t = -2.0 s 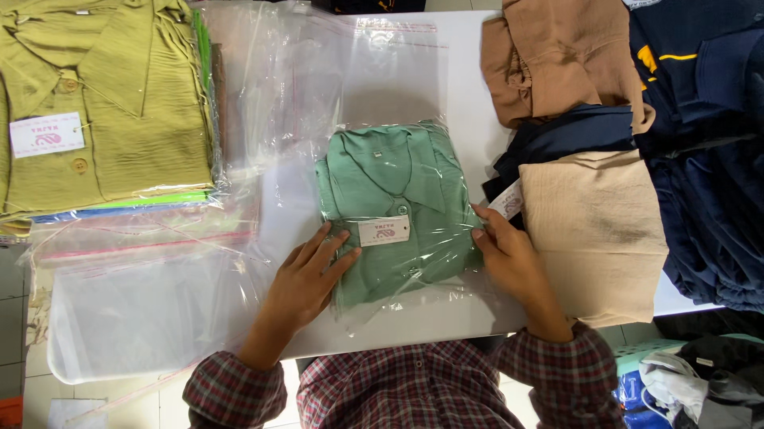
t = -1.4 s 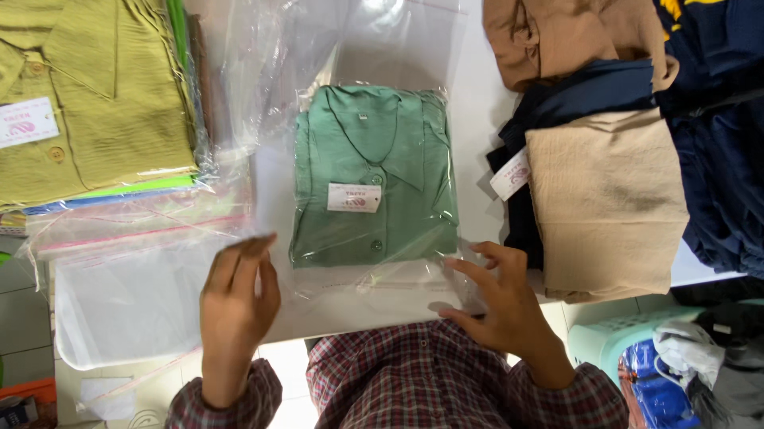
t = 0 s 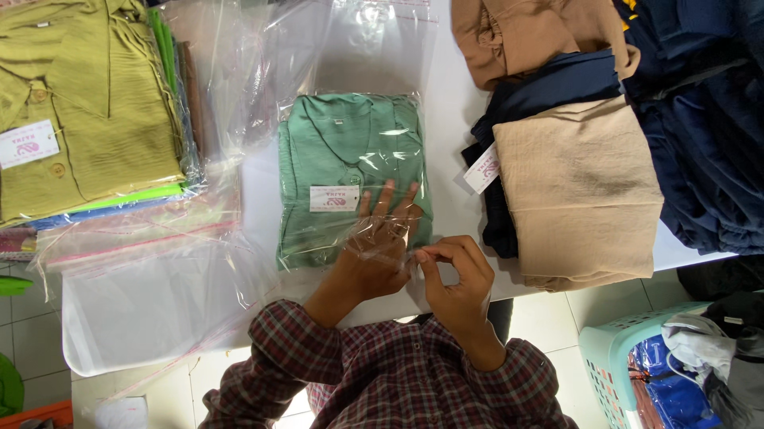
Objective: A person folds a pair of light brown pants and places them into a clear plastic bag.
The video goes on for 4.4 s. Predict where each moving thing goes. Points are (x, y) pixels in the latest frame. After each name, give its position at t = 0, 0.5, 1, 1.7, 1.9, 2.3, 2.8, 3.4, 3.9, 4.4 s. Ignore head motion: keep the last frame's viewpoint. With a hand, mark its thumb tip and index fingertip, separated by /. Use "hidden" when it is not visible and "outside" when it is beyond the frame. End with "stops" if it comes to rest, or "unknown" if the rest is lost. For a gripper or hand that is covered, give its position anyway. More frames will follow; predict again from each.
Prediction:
left hand: (421, 263)/(418, 205) (408, 261)/(430, 224) (422, 253)/(424, 224) (428, 256)/(422, 212) (426, 259)/(429, 216) (424, 253)/(430, 214) (428, 260)/(434, 217) (387, 317)/(403, 303) (294, 265)/(308, 255) (214, 148)/(233, 147)
right hand: (420, 253)/(424, 254) (440, 225)/(439, 206) (431, 218)/(424, 206) (432, 228)/(413, 214) (421, 231)/(420, 210) (436, 215)/(425, 212) (437, 218)/(432, 214) (447, 246)/(427, 227) (428, 239)/(419, 235) (479, 107)/(470, 104)

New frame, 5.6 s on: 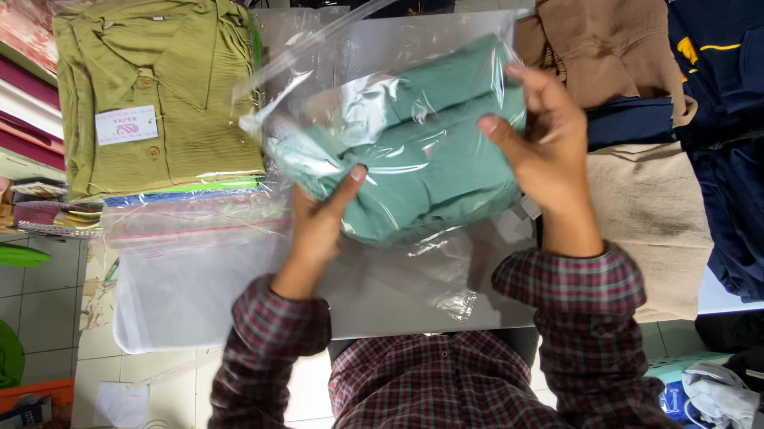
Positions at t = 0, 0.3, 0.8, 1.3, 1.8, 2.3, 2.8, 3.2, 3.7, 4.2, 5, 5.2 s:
folded green outfit in a clear plastic bag: (412, 145) (424, 190) (403, 205) (405, 199) (408, 201) (409, 176) (414, 180) (413, 179) (411, 182) (410, 183) (411, 198) (416, 194)
left hand: (363, 177)/(344, 148) (391, 246)/(403, 225) (426, 325)/(443, 317) (387, 239)/(385, 213) (410, 233)/(410, 187) (331, 244)/(330, 239) (441, 180)/(432, 131) (445, 158)/(433, 110) (355, 268)/(346, 267) (442, 297)/(458, 292) (416, 280)/(427, 283) (397, 282)/(406, 286)
right hand: (479, 126)/(504, 75) (399, 133)/(375, 87) (408, 145)/(406, 114) (468, 198)/(469, 168) (462, 205)/(456, 176) (466, 162)/(465, 135) (461, 191)/(460, 157) (458, 187)/(459, 157) (430, 133)/(452, 104) (434, 143)/(446, 122) (446, 168)/(447, 126) (463, 181)/(477, 137)

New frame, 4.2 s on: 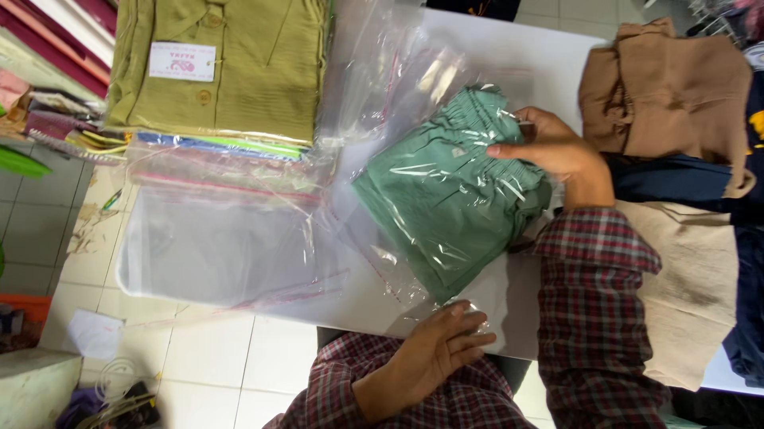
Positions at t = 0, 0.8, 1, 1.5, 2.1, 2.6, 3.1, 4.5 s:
folded green outfit in a clear plastic bag: (451, 191) (452, 207) (459, 205) (460, 253) (452, 245) (444, 229) stops
left hand: (460, 315)/(473, 312) (436, 291)/(446, 297) (417, 288)/(424, 295) (397, 217)/(388, 201) (388, 156)/(388, 143) (399, 133)/(390, 121) (370, 114)/(372, 115) (390, 157)/(381, 148)
right hand: (489, 157)/(504, 139) (498, 187)/(507, 143) (514, 204)/(537, 163) (505, 303)/(508, 286) (567, 224)/(548, 234) (516, 143)/(507, 145) (513, 137)/(510, 138) (505, 150)/(511, 152)

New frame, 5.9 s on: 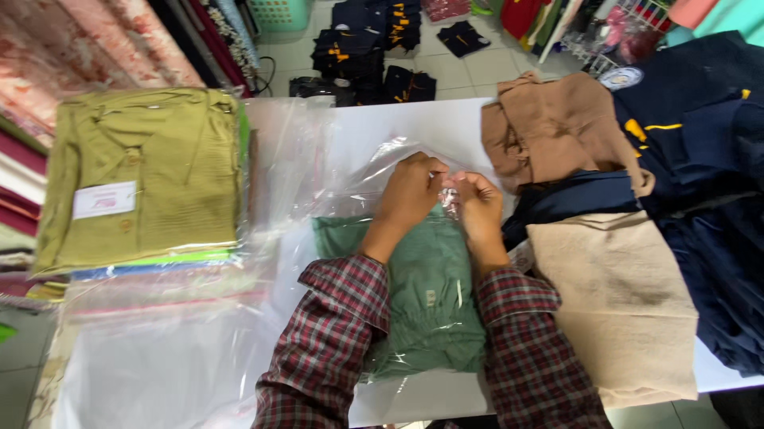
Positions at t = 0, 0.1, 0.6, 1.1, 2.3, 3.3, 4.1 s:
left hand: (441, 181)/(446, 176) (439, 180)/(442, 176) (434, 183)/(440, 178) (433, 185)/(433, 189) (428, 185)/(427, 188) (437, 184)/(442, 180) (430, 189)/(426, 188)
right hand: (456, 182)/(448, 182) (453, 181)/(446, 181) (442, 184)/(438, 182) (444, 186)/(438, 184) (440, 187)/(433, 186) (445, 186)/(441, 183) (441, 187)/(434, 186)

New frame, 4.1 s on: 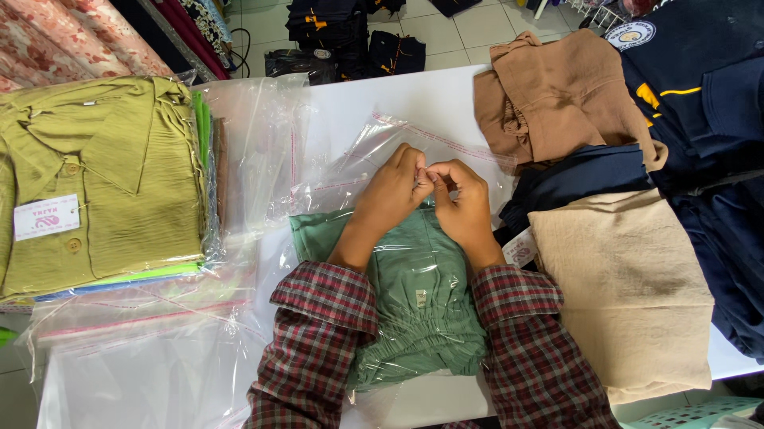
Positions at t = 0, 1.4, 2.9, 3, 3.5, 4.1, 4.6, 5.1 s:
folded green outfit in a clear plastic bag: (401, 294) (392, 292) (391, 283) (391, 291) (390, 284) stops
thin pink adhesive backing strip: (420, 176) (322, 167) hidden hidden (49, 269) stops
left hand: (422, 180)/(417, 179) (317, 149)/(314, 153) (256, 275)/(246, 291) (286, 234)/(278, 243) (300, 212)/(297, 210) (296, 211)/(292, 210) (302, 201)/(301, 206) (301, 203)/(299, 203)
right hand: (433, 177)/(426, 177) (445, 169)/(442, 169) (429, 187)/(439, 186) (432, 189)/(438, 186) (434, 184)/(435, 181) (439, 193)/(442, 186) stops

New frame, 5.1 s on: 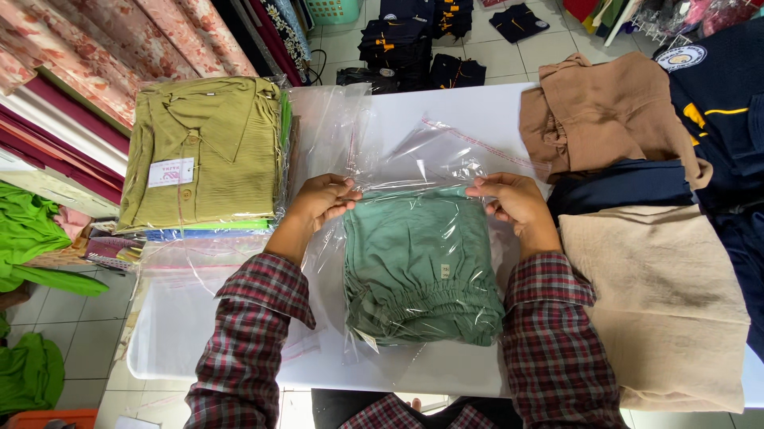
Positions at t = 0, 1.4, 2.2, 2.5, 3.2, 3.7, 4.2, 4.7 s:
folded green outfit in a clear plastic bag: (421, 265) (419, 263) (423, 262) (421, 260) (417, 263) (417, 268) (417, 267) (402, 263)
left hand: (354, 186)/(352, 188) (347, 193)/(348, 197) (343, 197)/(344, 194) (344, 197)/(344, 193) (342, 205)/(338, 202) (338, 216)/(322, 216) (339, 231)/(327, 226) (411, 258)/(397, 219)
right hand: (474, 189)/(477, 186) (485, 158)/(466, 180) (487, 186)/(482, 176) (457, 181)/(471, 158) (478, 195)/(481, 188) (473, 212)/(474, 205) (477, 221)/(465, 212) (414, 261)/(409, 229)

